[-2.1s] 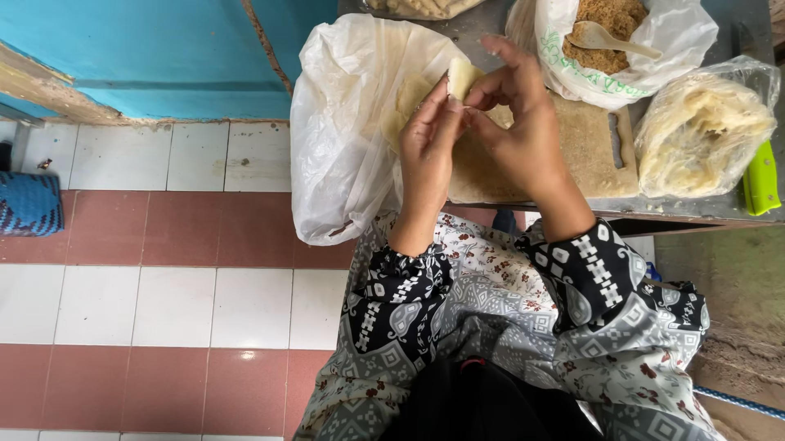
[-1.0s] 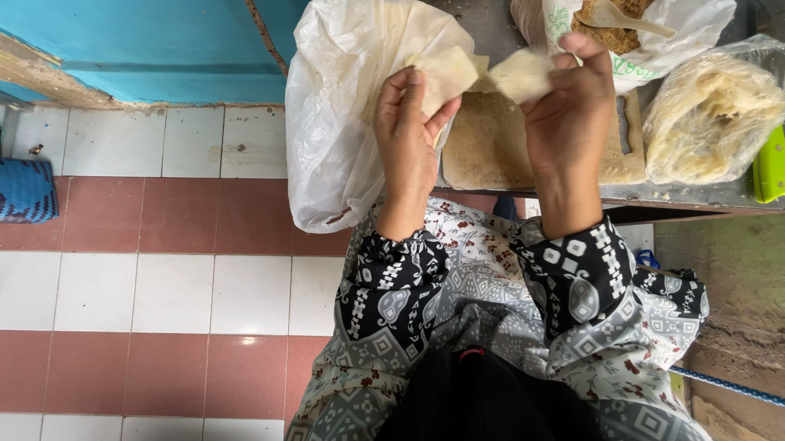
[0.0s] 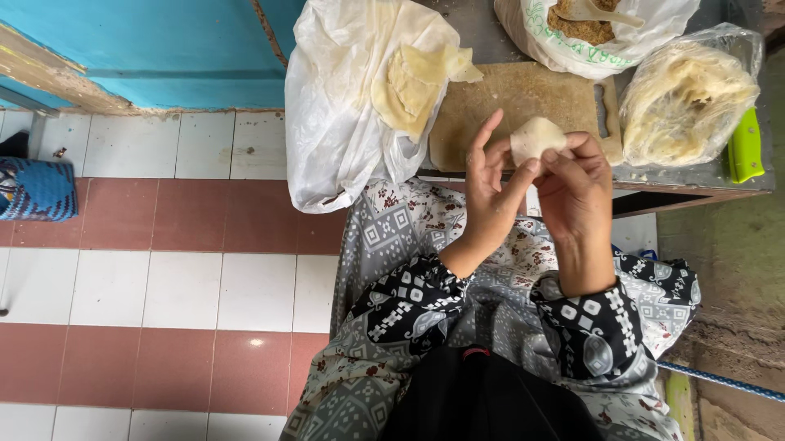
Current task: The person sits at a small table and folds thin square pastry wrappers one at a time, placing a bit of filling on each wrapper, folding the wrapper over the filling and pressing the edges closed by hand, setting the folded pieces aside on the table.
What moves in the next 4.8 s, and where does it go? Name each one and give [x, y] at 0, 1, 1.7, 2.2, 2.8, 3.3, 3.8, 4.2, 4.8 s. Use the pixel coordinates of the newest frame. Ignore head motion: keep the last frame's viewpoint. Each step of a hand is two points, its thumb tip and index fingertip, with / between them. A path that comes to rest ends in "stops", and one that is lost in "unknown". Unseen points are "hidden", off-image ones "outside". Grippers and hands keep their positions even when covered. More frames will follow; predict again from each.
thin square pastry wrapper: [537, 141] [510, 106] [510, 106] [510, 106] [510, 106] [510, 106] [502, 110] [509, 116] [513, 124]
torn pastry wrapper piece: [455, 65] [455, 65] [479, 90] [457, 106] [518, 120] [494, 112] [456, 92] [471, 106] [493, 107]
left hand: [532, 165]/[498, 115] [503, 102]/[496, 60] [465, 92]/[472, 75] [450, 100]/[455, 91] [439, 78]/[434, 29] [477, 103]/[479, 97] [453, 90]/[451, 82] [467, 99]/[468, 90] [493, 102]/[494, 91]
right hand: [552, 149]/[558, 140] [566, 77]/[567, 62] [491, 88]/[485, 71] [545, 73]/[543, 65] [525, 117]/[516, 114] [523, 128]/[528, 99] [513, 139]/[516, 116] [524, 157]/[512, 131] [538, 133]/[537, 112]

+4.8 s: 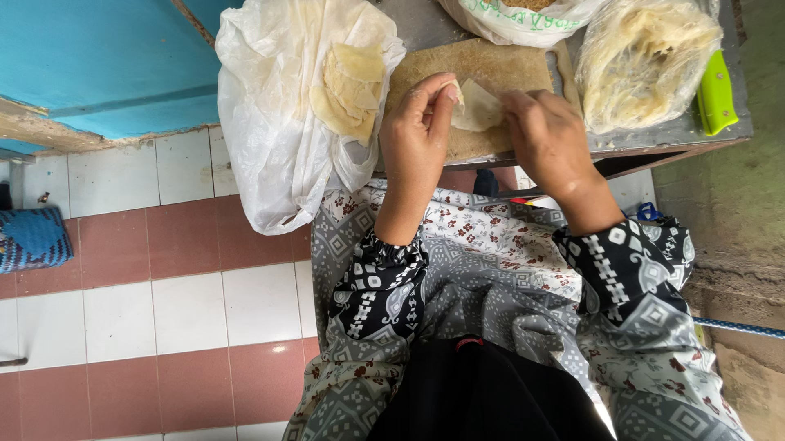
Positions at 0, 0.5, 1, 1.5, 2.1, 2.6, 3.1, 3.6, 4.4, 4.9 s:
thin square pastry wrapper: [480, 108] [491, 95] [482, 107] [486, 105] [484, 110] [477, 113] [482, 103] stops
torn pastry wrapper piece: [455, 93] [501, 123] [480, 121] [483, 114] stops
left hand: [451, 89]/[451, 77] [483, 111]/[491, 99] [463, 117]/[456, 104] [448, 114]/[449, 88] [470, 115]/[459, 109] [463, 117]/[450, 95] [459, 114]/[448, 92] [460, 110]/[449, 84] stops
right hand: [510, 112]/[503, 91] [526, 116]/[533, 64] [528, 110]/[534, 62] [644, 84]/[627, 54] [504, 122]/[489, 94] [506, 130]/[477, 83] outside outside outside outside

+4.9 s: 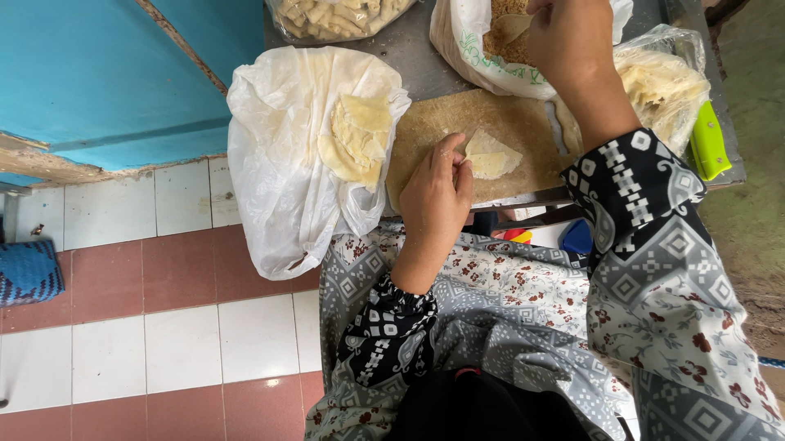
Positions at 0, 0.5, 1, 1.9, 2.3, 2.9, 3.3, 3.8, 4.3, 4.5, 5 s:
cream plastic spoon: [515, 25] [535, 19] [526, 65] [508, 152] [507, 153] [545, 27] [514, 21] stops
left hand: [468, 163]/[459, 136] [466, 163]/[457, 134] [466, 163]/[457, 134] [467, 165]/[457, 132] [469, 166]/[459, 134] [480, 169]/[474, 129] [477, 169]/[471, 157] [477, 166]/[468, 162] [479, 170]/[484, 159] [480, 179]/[483, 164] [486, 162]/[482, 159]
right hand: [551, 8]/[537, 9] [584, 11]/[572, 6] unknown

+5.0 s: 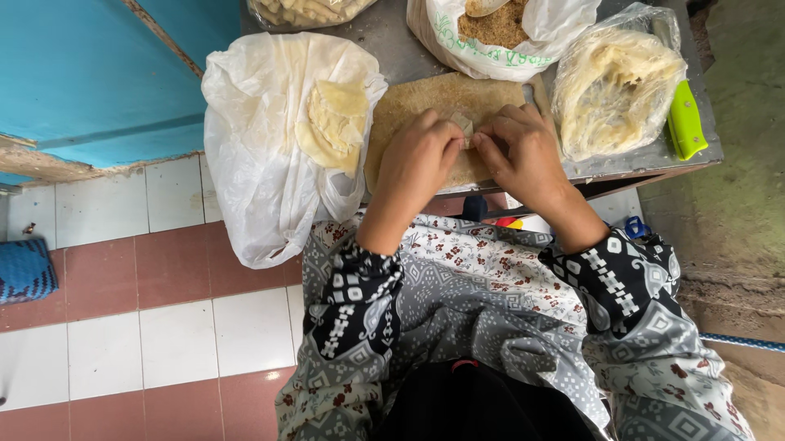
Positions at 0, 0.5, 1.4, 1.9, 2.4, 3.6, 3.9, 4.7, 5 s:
thin square pastry wrapper: [462, 130] [457, 135] [456, 125] [455, 113] [448, 108] hidden hidden hidden hidden
thin square pastry wrapper: hidden hidden hidden hidden hidden [320, 90] [334, 94] [443, 160] [455, 149]
left hand: [460, 141]/[455, 139] [449, 147]/[446, 137] [444, 151]/[445, 124] [434, 115]/[427, 60] [281, 115]/[247, 68] [197, 111]/[164, 94] [235, 110]/[226, 96] [399, 116]/[418, 91] [442, 162]/[426, 87]
right hand: [476, 144]/[482, 140] [472, 148]/[471, 137] [477, 151]/[464, 120] [485, 103]/[474, 66] [480, 123]/[457, 87] [326, 48]/[328, 45] [336, 90]/[342, 83] [435, 142]/[431, 111] [454, 147]/[460, 105]

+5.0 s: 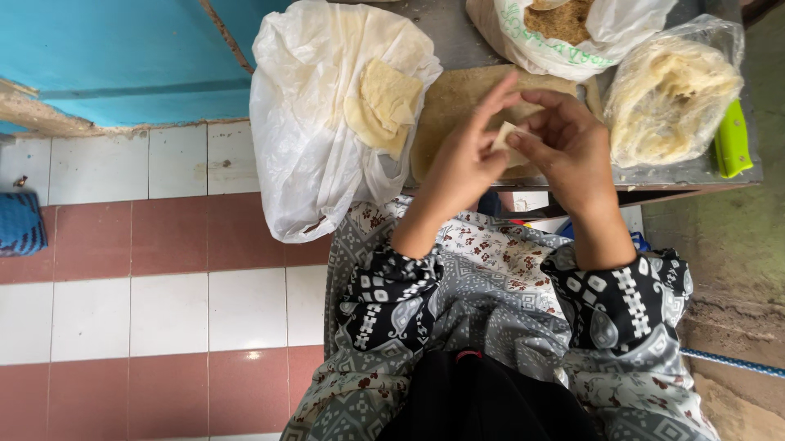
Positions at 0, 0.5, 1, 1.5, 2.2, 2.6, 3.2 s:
torn pastry wrapper piece: hidden hidden [450, 95] [500, 156] [522, 159] [515, 163] [510, 164]
left hand: [505, 152]/[506, 75] [424, 97]/[415, 66] [406, 102]/[400, 84] [496, 153]/[504, 132] [520, 174]/[523, 157] [498, 194]/[510, 179] [490, 203]/[506, 182]
right hand: [518, 139]/[529, 98] [500, 126]/[504, 110] [446, 102]/[441, 99] [508, 161]/[502, 151] [548, 173]/[546, 161] [577, 189]/[556, 176] [668, 127]/[647, 106]

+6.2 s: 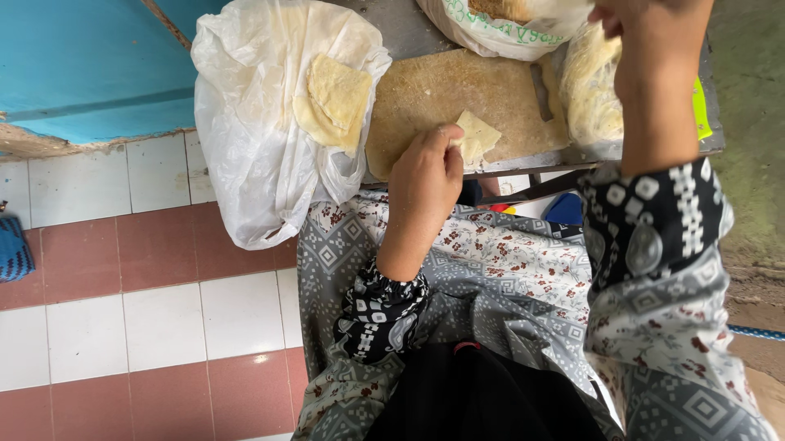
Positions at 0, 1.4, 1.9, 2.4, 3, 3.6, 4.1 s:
left hand: [455, 145]/[456, 132] [447, 144]/[440, 122] [458, 142]/[455, 114] [460, 138]/[457, 115] [469, 141]/[463, 112] [459, 146]/[460, 137] [459, 186]/[459, 147]

